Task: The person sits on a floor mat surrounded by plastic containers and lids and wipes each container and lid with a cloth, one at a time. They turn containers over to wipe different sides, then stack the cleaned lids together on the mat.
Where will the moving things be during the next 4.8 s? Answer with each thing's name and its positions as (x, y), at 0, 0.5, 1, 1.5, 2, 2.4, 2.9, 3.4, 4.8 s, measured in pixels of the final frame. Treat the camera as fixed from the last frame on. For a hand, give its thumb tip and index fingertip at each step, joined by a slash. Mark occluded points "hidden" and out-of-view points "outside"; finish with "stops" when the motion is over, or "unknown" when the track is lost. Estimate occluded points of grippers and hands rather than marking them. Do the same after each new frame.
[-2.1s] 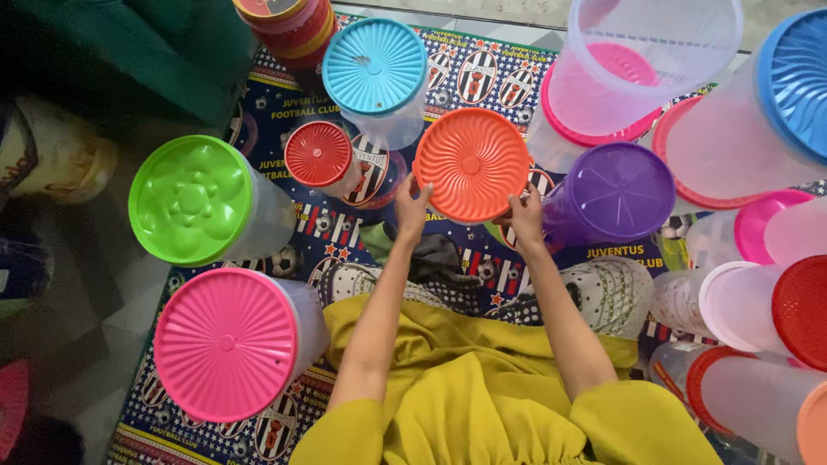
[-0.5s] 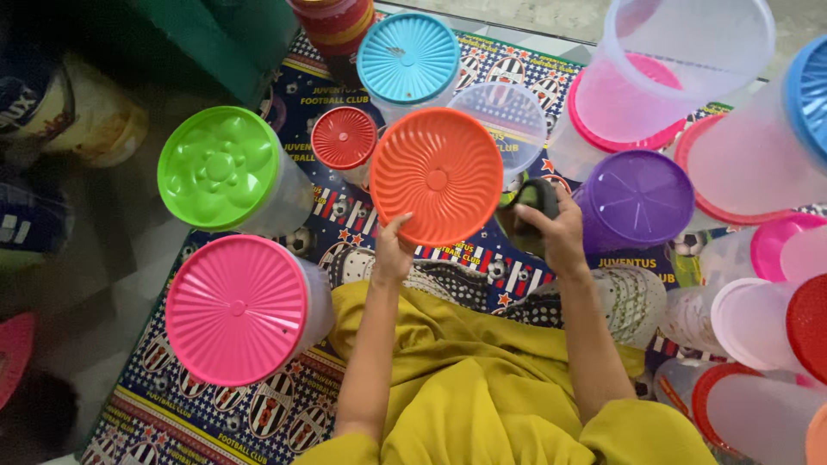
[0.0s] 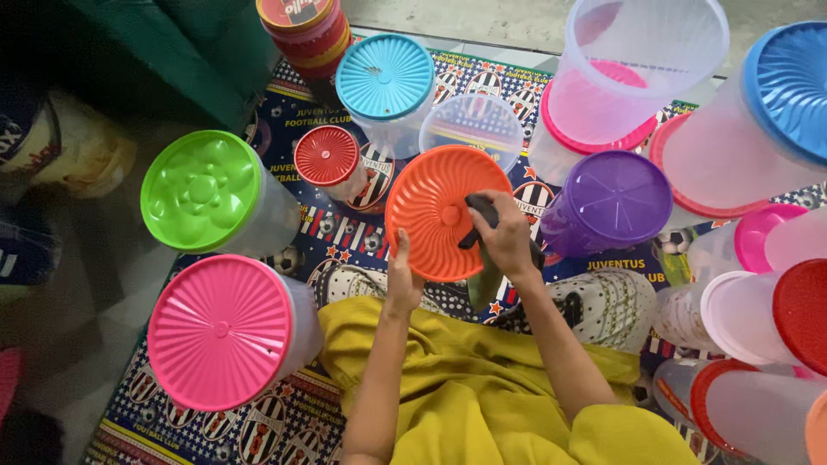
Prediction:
orange ribbed round lid: (450, 214) (461, 215) (462, 214) (454, 209) (443, 201) (451, 199) (446, 200) (447, 202) (432, 181)
green cloth with black trim: (485, 245) (501, 249) (502, 252) (489, 246) (477, 231) (488, 236) (504, 219) (489, 239) (515, 219)
left hand: (400, 234)/(412, 219) (416, 236)/(427, 235) (412, 245)/(412, 230) (409, 223)/(415, 240) (391, 214)/(406, 211) (407, 227)/(403, 209) (396, 207)/(408, 211) (400, 206)/(404, 235) (383, 203)/(395, 194)
right hand: (471, 209)/(483, 191) (472, 210)/(474, 200) (472, 207)/(474, 199) (464, 200)/(464, 193) (464, 195)/(465, 182) (460, 191)/(464, 181) (456, 193)/(459, 186) (465, 192)/(468, 183) (520, 192)/(520, 181)

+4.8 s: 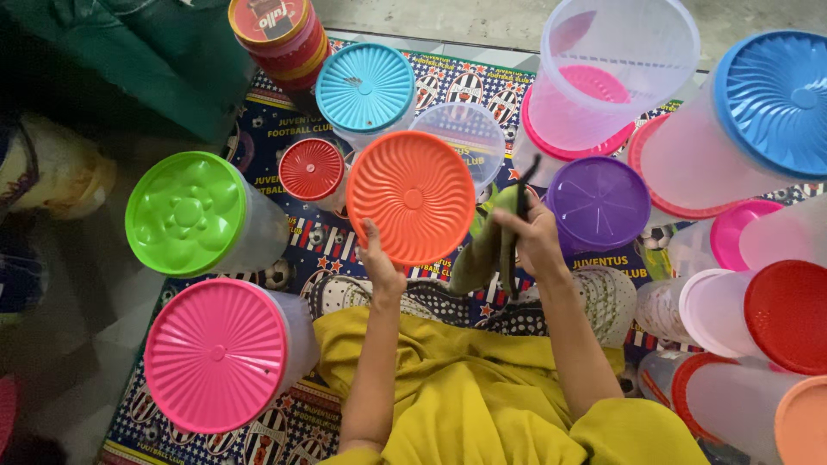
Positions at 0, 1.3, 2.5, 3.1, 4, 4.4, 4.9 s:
orange ribbed round lid: (412, 198) (439, 204) (436, 211) (445, 220) stops
green cloth with black trim: (492, 243) (456, 234) (491, 217) (489, 223) (492, 230) (489, 232) (482, 235)
left hand: (364, 223)/(376, 211) (381, 212)/(398, 206) (412, 241)/(413, 223) (408, 246)/(409, 244) (401, 246)/(408, 239) (402, 246)/(407, 242) (398, 244)/(407, 233)
right hand: (499, 209)/(500, 198) (448, 226)/(440, 218) (444, 220)/(443, 203) (447, 212)/(451, 200) (446, 214)/(445, 205) (449, 213)/(445, 205) (455, 201)/(457, 192)

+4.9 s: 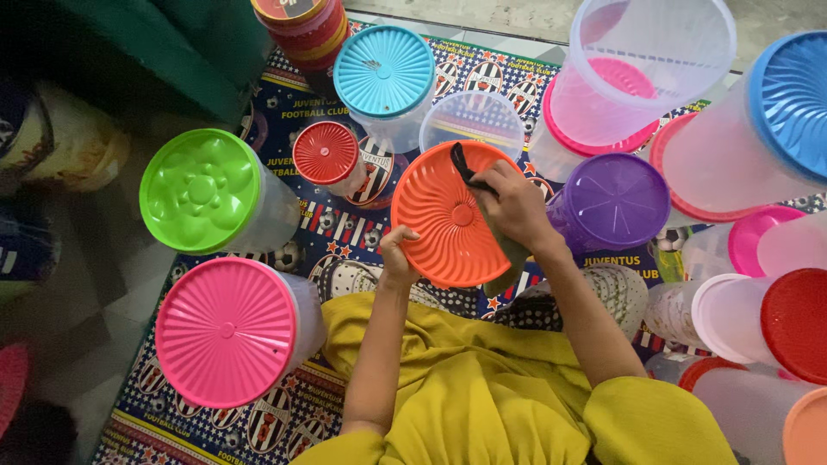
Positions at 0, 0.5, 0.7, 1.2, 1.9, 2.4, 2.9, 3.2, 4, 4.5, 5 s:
orange ribbed round lid: (460, 214) (456, 214) (457, 214) (461, 222) (464, 219) (457, 208) (423, 208) (400, 208) (400, 209) (430, 214) (437, 217)
green cloth with black trim: (499, 227) (504, 228) (498, 226) (504, 233) (514, 233) (506, 207) (517, 184) (486, 225) (483, 237) (499, 236) (514, 227)
left hand: (412, 232)/(421, 223) (410, 229)/(411, 228) (411, 230)/(415, 228) (414, 228)/(417, 229) (417, 227)/(423, 224) (411, 225)/(410, 224) (398, 224)/(393, 228) (384, 224)/(379, 219) (371, 231)/(369, 215) (389, 236)/(387, 229) (392, 237)/(390, 234)
right hand: (473, 191)/(476, 183) (476, 188)/(473, 187) (468, 201)/(468, 190) (465, 212)/(465, 198) (471, 207)/(467, 197) (481, 183)/(479, 172) (529, 162)/(526, 153) (498, 255)/(489, 237) (503, 222)/(500, 215) (444, 198)/(440, 188) (442, 205)/(440, 199)

